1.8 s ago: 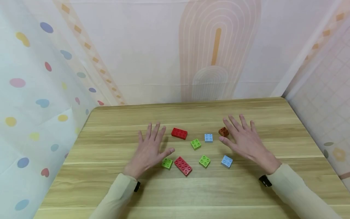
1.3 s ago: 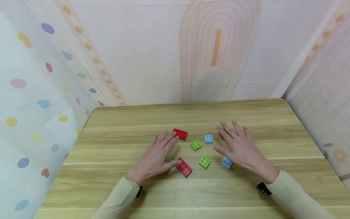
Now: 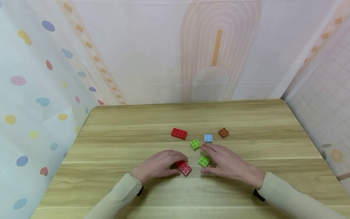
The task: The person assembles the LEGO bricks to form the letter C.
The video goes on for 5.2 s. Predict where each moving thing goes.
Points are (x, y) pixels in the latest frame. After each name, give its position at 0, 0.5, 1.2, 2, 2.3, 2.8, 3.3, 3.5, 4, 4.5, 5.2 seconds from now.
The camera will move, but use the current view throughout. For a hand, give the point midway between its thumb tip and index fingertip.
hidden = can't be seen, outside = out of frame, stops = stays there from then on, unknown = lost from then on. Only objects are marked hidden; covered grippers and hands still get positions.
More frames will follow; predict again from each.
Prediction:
long red LEGO brick: (184, 167) (184, 167) (189, 164) (193, 164) (193, 164) (193, 164) (193, 164) (193, 164) (193, 164) (193, 164) (198, 163)
left hand: (176, 165) (176, 165) (181, 164) (183, 164) (182, 163) (181, 163) (181, 163) (182, 163) (182, 163) (182, 163) (178, 160)
right hand: (193, 158) (194, 162) (200, 157) (197, 156) (195, 157) (192, 159) (192, 161) (192, 162) (191, 162) (189, 162) (194, 162)

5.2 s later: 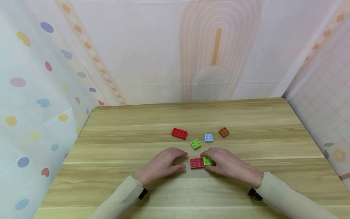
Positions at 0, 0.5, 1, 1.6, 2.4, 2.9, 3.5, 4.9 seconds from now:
green square LEGO brick: hidden (167, 163) (167, 163) (169, 163) (180, 162) (186, 162) (189, 161) (190, 162)
left hand: (178, 160) (170, 161) (164, 163) (165, 163) (175, 162) (181, 161) (185, 160) (185, 162)

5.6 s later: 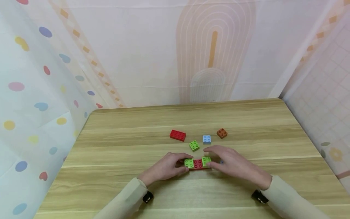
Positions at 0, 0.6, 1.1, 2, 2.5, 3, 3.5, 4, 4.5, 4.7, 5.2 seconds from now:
light blue square LEGO brick: hidden (225, 162) (225, 162) (225, 162) (225, 158) (225, 154) (221, 153) (216, 151) (211, 152) (208, 153) (203, 155)
right hand: (197, 156) (207, 154) (212, 158) (213, 160) (215, 157) (214, 153) (211, 151) (206, 151) (199, 151) (198, 151) (194, 154)

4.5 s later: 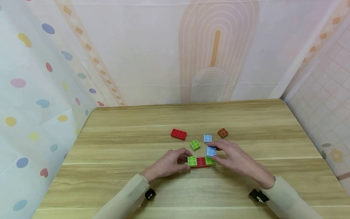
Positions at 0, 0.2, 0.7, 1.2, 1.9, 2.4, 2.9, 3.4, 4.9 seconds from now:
light blue square LEGO brick: (212, 151) (209, 152) (204, 154) (198, 156) (192, 159) stops
right hand: (200, 150) (199, 151) (195, 153) (188, 157) (182, 159) (183, 161) (184, 161) (184, 160) (197, 137)

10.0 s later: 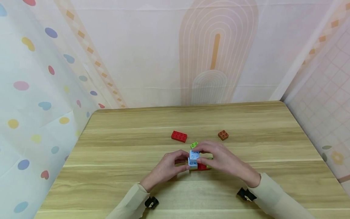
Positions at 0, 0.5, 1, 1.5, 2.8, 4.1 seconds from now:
right hand: (186, 156) (184, 158) (184, 160) (184, 160) (184, 160) (206, 140)

